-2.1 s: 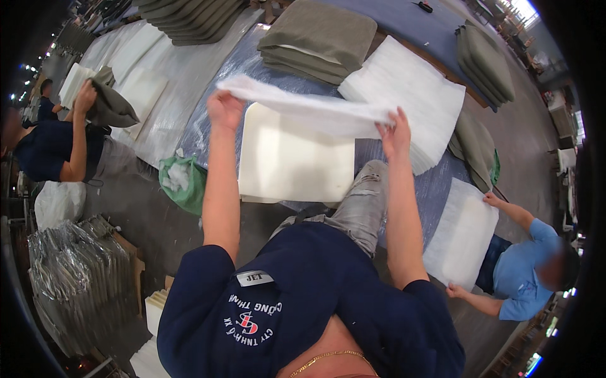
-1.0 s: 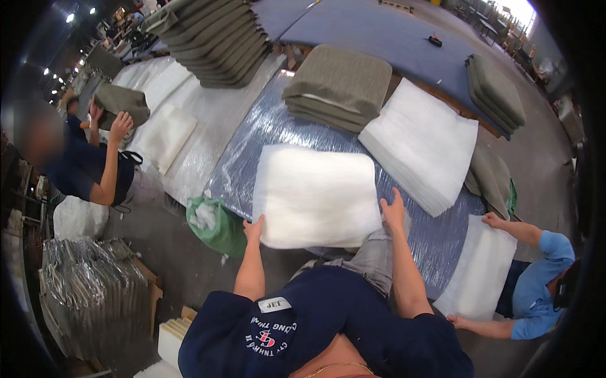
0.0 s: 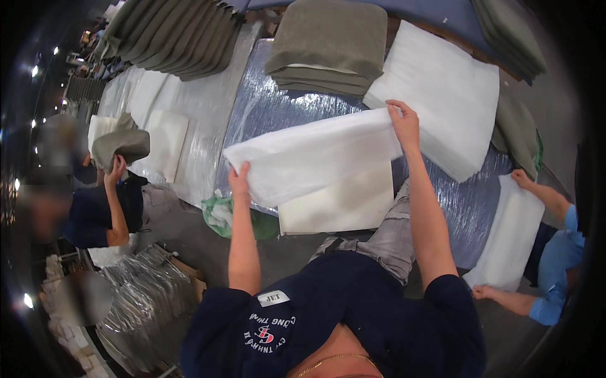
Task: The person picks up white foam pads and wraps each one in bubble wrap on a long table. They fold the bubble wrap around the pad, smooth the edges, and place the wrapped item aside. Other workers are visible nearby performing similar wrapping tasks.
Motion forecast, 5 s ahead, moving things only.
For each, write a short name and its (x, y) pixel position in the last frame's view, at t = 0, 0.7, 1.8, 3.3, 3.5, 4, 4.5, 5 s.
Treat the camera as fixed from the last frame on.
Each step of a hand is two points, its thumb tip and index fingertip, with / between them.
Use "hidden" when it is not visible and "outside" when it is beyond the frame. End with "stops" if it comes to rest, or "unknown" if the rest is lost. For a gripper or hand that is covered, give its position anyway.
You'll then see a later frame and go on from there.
thin white batting sheet: (312, 154) (325, 156) (321, 180) stops
left hand: (249, 163)/(244, 159) (284, 196)/(278, 197) (257, 192)/(256, 194) (285, 238)/(286, 241) (287, 237)/(286, 237) (286, 245)/(287, 248) (286, 250)/(283, 250) (292, 210)/(280, 201)
right hand: (388, 108)/(388, 104) (384, 175)/(392, 160) (357, 143)/(362, 139) (397, 179)/(400, 180) (394, 183)/(398, 182) (398, 191)/(403, 191) (401, 191)/(406, 187) (367, 172)/(367, 154)

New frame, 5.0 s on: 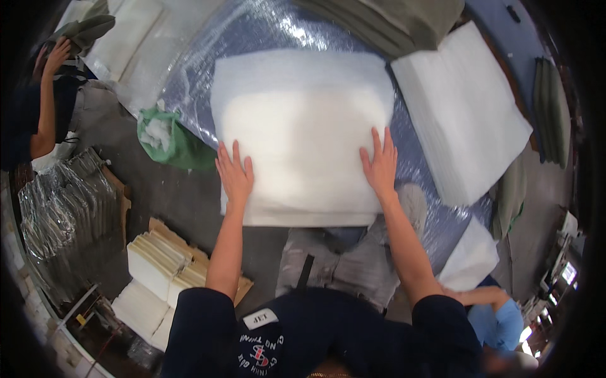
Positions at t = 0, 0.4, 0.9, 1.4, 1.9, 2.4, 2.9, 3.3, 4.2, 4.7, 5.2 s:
thin white batting sheet: (303, 134) (305, 129) (304, 144) (308, 110) (333, 100) (311, 171) (300, 161) (311, 166) (308, 226) (294, 203) (301, 227)
cream foam pad: (305, 159) (306, 150) (308, 162) (317, 147) (323, 149) (336, 255) (300, 256) (315, 259) hidden hidden hidden
left hand: (248, 157)/(235, 140) (248, 162)/(235, 145) (216, 150)/(227, 156) (184, 129)/(207, 115) (189, 120)/(205, 102) (196, 138)/(204, 122) (153, 194)/(163, 158) (165, 155)/(170, 145) (343, 278)/(386, 264) (337, 269)/(374, 257) (370, 305)/(387, 303)
right hand: (365, 149)/(377, 129) (368, 151)/(379, 131) (384, 135)/(377, 137) (427, 127)/(417, 116) (430, 170)/(430, 155) (501, 210)/(507, 200) (450, 161)/(454, 154) (454, 164)/(455, 156) (378, 191)/(398, 147) (342, 151)/(363, 149) (339, 182)/(358, 177)

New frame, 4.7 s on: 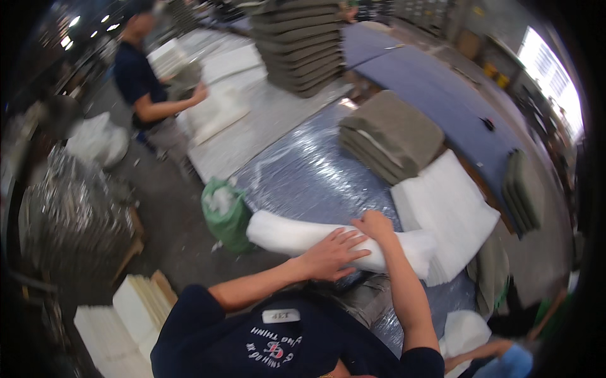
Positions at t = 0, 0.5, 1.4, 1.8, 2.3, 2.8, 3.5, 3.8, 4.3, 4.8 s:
thin white batting sheet: (327, 241) (327, 258) (343, 253) (338, 259) (334, 262) (344, 268) (348, 261) (346, 259) (326, 269) (300, 276)
small wad of white batting: hidden hidden hidden hidden hidden hidden (409, 236) (430, 251) (362, 210) hidden
left hand: (348, 270)/(369, 253) (369, 297)/(380, 293) (391, 300)/(412, 295) (395, 300)/(414, 293) (393, 302)/(412, 295) (392, 301)/(410, 295) (398, 297)/(414, 294) (393, 305)/(413, 297) (245, 297)/(253, 276) (270, 289)/(257, 262)
right hand: (353, 223)/(363, 227) (350, 240)/(360, 243) (396, 244)/(399, 249) (405, 275)/(405, 270) (401, 274)/(402, 265) (393, 264)/(393, 255) (418, 241)/(418, 236) (438, 254)/(435, 243) (350, 188)/(355, 191) (262, 257)/(266, 246)

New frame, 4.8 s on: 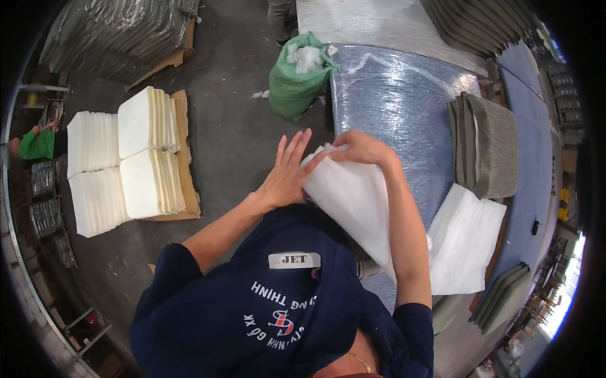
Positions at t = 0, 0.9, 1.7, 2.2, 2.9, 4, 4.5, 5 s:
thin white batting sheet: (352, 200) (359, 224) (373, 224) (369, 218) (367, 223) (402, 181) (398, 150) (392, 148)
cream foam pad: hidden hidden hidden hidden (370, 215) (400, 182) (394, 153) (389, 151)
small wad of white batting: hidden hidden hidden hidden (415, 137) hidden (389, 229) (396, 225)
left hand: (311, 188)/(323, 153) (325, 210)/(354, 209) (326, 218)/(354, 205) (319, 206)/(344, 196) (375, 202)/(359, 196) (342, 138)/(348, 123) (347, 132)/(336, 108) (338, 118)/(326, 118)
right hand: (332, 151)/(338, 141) (342, 185)/(350, 169) (333, 180)/(329, 169) (327, 177)/(321, 164) (417, 137)/(419, 137) (418, 244)/(427, 238) (393, 231)/(407, 227) (407, 215)/(404, 218)

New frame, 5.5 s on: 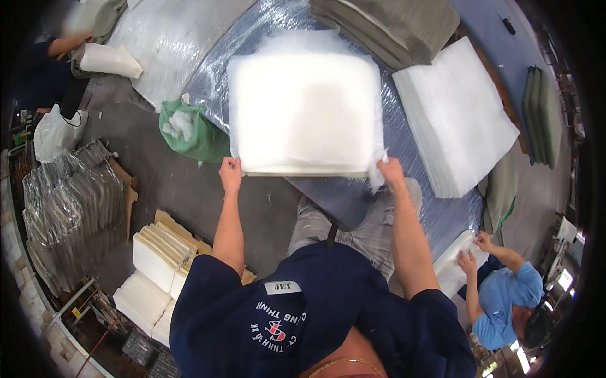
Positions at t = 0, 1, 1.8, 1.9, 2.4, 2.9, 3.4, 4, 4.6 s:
thin white batting sheet: (305, 111) (294, 117) (301, 131) (300, 132) (300, 132) (299, 133) (305, 139) (305, 137) (301, 146)
cream foam pad: (305, 116) (298, 123) (306, 137) (304, 137) (304, 137) (303, 139) (307, 146) (307, 147) (304, 156)
small wad of white batting: (378, 172) (385, 170) (391, 180) (387, 177) (385, 175) (385, 172) (384, 172) (388, 170) (367, 181)
left hand: (238, 158)/(232, 162) (254, 136)/(249, 140) (266, 154)/(256, 162) (268, 157)/(255, 163) (271, 160)/(257, 163) (272, 160)/(257, 163) (272, 168)/(256, 167) (272, 169)/(253, 168) (317, 167)/(302, 137)
right hand: (378, 161)/(381, 161) (374, 145)/(374, 145) (402, 173)/(404, 167) (398, 171)/(399, 165) (397, 171)/(398, 165) (397, 169)/(398, 162) (391, 169)/(398, 159) (390, 169)/(397, 160) (367, 168)/(382, 150)

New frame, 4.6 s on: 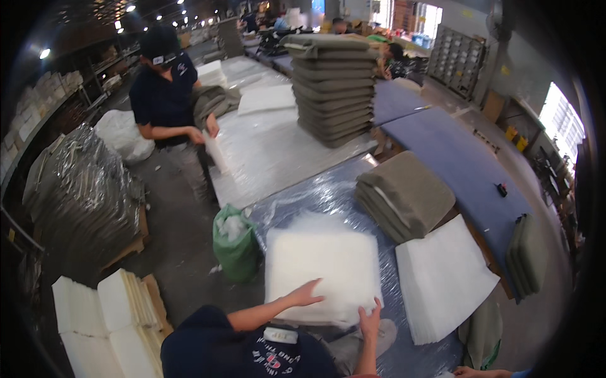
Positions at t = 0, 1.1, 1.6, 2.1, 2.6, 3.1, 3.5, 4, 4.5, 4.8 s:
thin white batting sheet: (322, 271) (325, 267) (345, 266) (345, 266) (345, 266) (336, 273) (335, 272) (326, 272) stops
cream foam pad: (322, 277) (326, 272) (345, 269) (345, 269) (345, 269) (335, 277) (335, 277) (326, 277) stops
small wad of white batting: (358, 319) (348, 321) (374, 314) (379, 296) (416, 325) (387, 340) (386, 335) (377, 324) (346, 344) (353, 332)
left hand: (322, 299)/(319, 277) (352, 307)/(348, 304) (381, 313)/(377, 312) (380, 290)/(378, 293) (355, 268)/(355, 265) (332, 245)/(335, 237) (330, 251)/(338, 242) (275, 267)/(269, 265) (284, 255)/(277, 255) (305, 235)/(300, 218)
right hand: (361, 309)/(375, 297) (353, 323)/(361, 314) (391, 307)/(387, 307) (395, 299)/(390, 300) (423, 329)/(423, 329) (394, 336)/(396, 334) (392, 332)/(393, 329) (381, 317)/(379, 317) (345, 335)/(343, 338) (359, 327)/(362, 326)

